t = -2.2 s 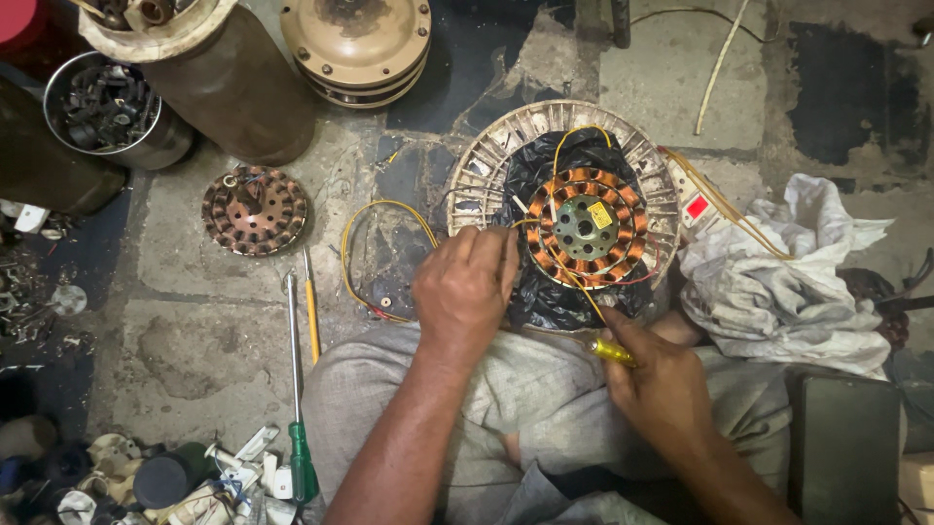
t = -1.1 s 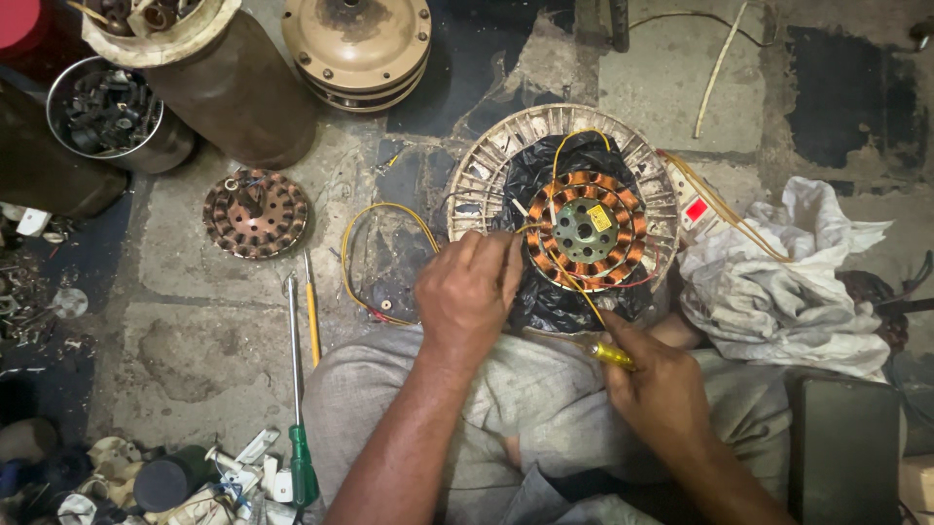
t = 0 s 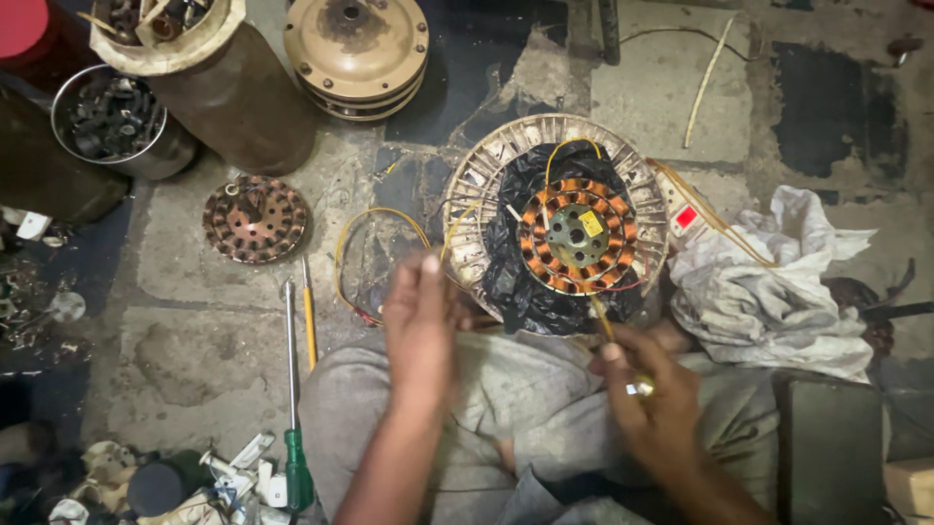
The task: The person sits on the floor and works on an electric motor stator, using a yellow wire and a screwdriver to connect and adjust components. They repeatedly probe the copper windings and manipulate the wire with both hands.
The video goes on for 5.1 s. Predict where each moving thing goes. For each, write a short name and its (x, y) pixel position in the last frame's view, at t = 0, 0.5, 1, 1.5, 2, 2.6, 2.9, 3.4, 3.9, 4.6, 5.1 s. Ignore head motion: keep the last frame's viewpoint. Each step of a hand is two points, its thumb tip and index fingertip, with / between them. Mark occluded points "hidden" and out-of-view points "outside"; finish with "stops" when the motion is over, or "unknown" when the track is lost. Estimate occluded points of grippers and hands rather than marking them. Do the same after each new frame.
yellow-handled tester screwdriver: (636, 382) (535, 379) (732, 326) (728, 312) (636, 258) (591, 267) (592, 269) (588, 267) (588, 260) (587, 261) (575, 265)
left hand: (445, 262)/(451, 270) (503, 315)/(512, 313) (523, 238)/(482, 229) (501, 241)/(470, 235) (467, 240)/(479, 233) (516, 233)/(495, 226) (516, 232)/(494, 225) (513, 232)/(493, 227) (512, 233)/(492, 226) (513, 235)/(492, 227) (493, 241)/(476, 231)
right hand: (606, 353)/(604, 330) (531, 343)/(525, 321) (690, 288)/(685, 271) (684, 283)/(674, 267) (577, 241)/(588, 239) (550, 240)/(554, 232) (546, 241)/(552, 237) (542, 236)/(549, 232) (544, 236)/(549, 227) (554, 226)/(558, 222) (536, 237)/(541, 232)

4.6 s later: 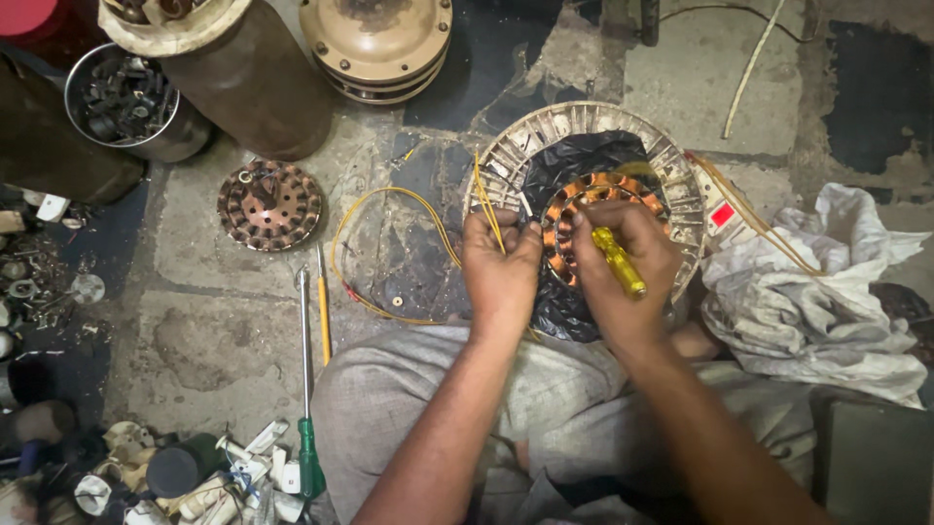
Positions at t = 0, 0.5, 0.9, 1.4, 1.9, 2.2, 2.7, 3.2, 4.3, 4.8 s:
yellow-handled tester screwdriver: (616, 260) (602, 264) (594, 262) (597, 264) (597, 265) (601, 259) (709, 224) (686, 257) (612, 223) (630, 237)
left hand: (536, 227)/(514, 218) (514, 233)/(497, 221) (510, 233)/(491, 221) (514, 233)/(495, 221) (515, 235)/(497, 221) (515, 233)/(499, 221) (510, 229)/(500, 218) (497, 221)/(504, 226) (507, 225)/(513, 222) (487, 235)/(504, 226)
right hand: (581, 222)/(586, 217) (562, 232)/(568, 227) (556, 234)/(560, 227) (559, 233)/(562, 226) (560, 236)/(562, 228) (558, 233)/(563, 229) (722, 233)/(691, 181) (659, 241)/(668, 228) (601, 236)/(620, 219) (603, 275)/(635, 203)

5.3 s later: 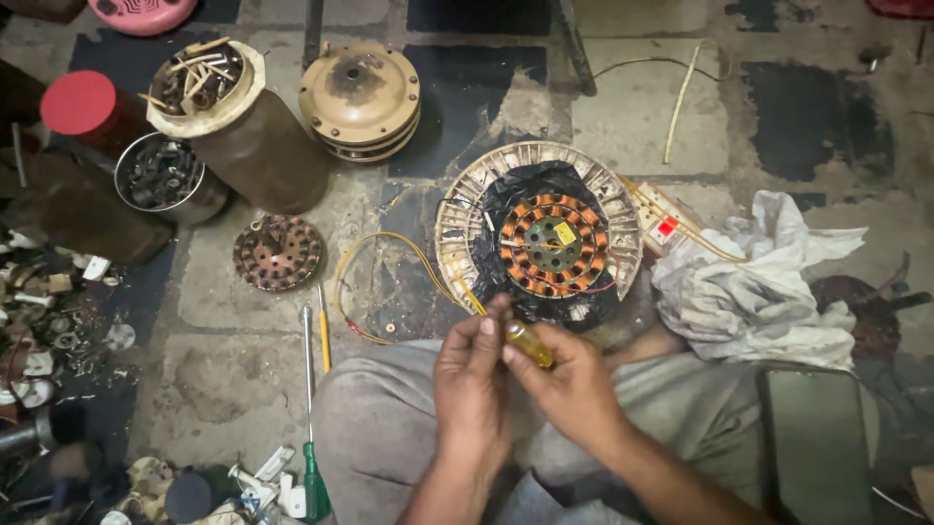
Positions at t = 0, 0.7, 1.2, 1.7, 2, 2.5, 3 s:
yellow-handled tester screwdriver: (527, 344) (664, 257) (616, 244) (613, 246) (618, 247) (619, 247) (607, 249)
left hand: (487, 325)/(492, 324) (447, 263)/(441, 255) stops
right hand: (510, 353)/(512, 347) (656, 269)/(649, 247) (625, 261)/(612, 232) (624, 261)/(608, 234) (626, 263)/(619, 235) (626, 266)/(616, 241) (624, 261)/(614, 232)

